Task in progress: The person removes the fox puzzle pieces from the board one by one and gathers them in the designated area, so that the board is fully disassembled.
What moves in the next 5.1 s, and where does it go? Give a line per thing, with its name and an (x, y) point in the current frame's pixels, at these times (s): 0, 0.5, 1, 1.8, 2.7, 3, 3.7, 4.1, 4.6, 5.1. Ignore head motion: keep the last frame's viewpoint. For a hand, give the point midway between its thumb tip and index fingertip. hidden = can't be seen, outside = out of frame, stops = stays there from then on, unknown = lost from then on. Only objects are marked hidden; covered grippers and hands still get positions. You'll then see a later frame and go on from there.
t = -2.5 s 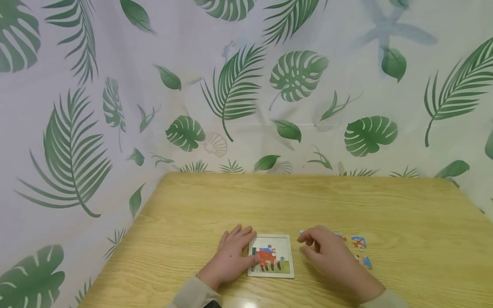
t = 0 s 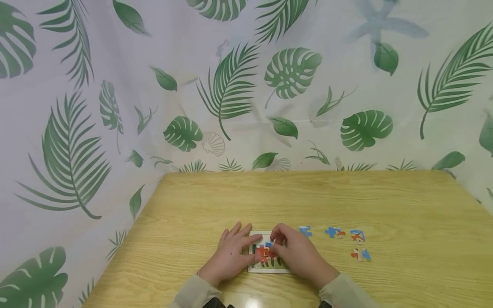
red and blue puzzle piece: (270, 249) (285, 245) (324, 248) (334, 252) stops
right hand: (276, 236) (290, 229) (324, 230) (331, 236) (328, 238) (321, 231) (282, 236) (269, 238) (266, 241) (267, 242)

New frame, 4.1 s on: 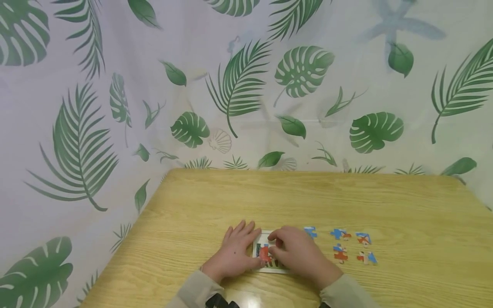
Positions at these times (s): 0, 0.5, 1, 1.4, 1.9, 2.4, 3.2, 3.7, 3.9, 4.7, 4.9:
dark green and red edge puzzle piece: (262, 251) (262, 250) (263, 250) (264, 252) (285, 247) (309, 245) (312, 245) (312, 246) (312, 245) hidden hidden
right hand: (274, 237) (271, 241) (271, 242) (273, 241) (292, 235) (314, 234) (316, 237) (316, 236) (314, 235) (292, 250) (288, 251)

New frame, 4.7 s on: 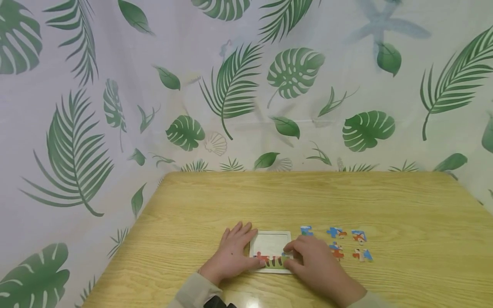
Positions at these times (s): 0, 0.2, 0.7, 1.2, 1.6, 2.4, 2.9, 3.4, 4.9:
light green corner puzzle piece: (283, 261) (283, 261) (283, 261) (283, 261) (284, 263) (354, 274) (377, 282) stops
right hand: (288, 249) (285, 251) (285, 250) (285, 251) (286, 251) (349, 255) (366, 261) (363, 264) (298, 256)

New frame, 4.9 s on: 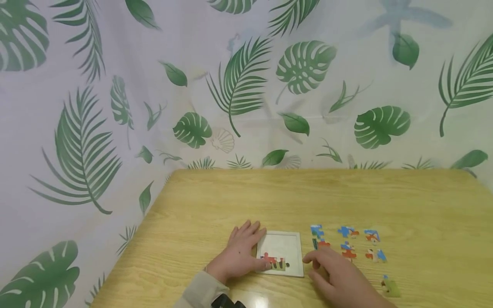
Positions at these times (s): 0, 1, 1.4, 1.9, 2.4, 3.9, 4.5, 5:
green puzzle piece with dark stripes: (279, 264) (277, 263) (278, 264) (278, 263) (279, 263) (328, 266) (351, 278) (350, 279)
right hand: (308, 257) (284, 256) (284, 256) (285, 255) (286, 255) (333, 253) (354, 263) (352, 265)

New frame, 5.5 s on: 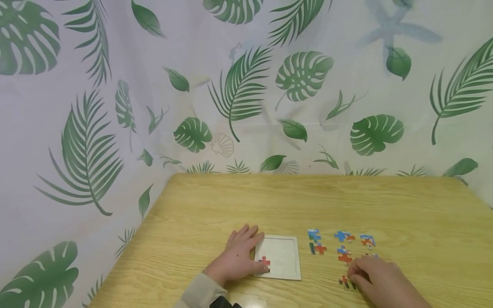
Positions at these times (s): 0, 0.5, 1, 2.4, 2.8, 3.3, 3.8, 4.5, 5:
red and olive corner puzzle piece: (264, 264) (264, 264) (264, 264) (264, 264) (265, 263) (266, 265) (282, 263) (317, 269) (321, 274)
right hand: (348, 267) (339, 260) (316, 255) (270, 253) (271, 252) (271, 252) (287, 249) (318, 251) (320, 258)

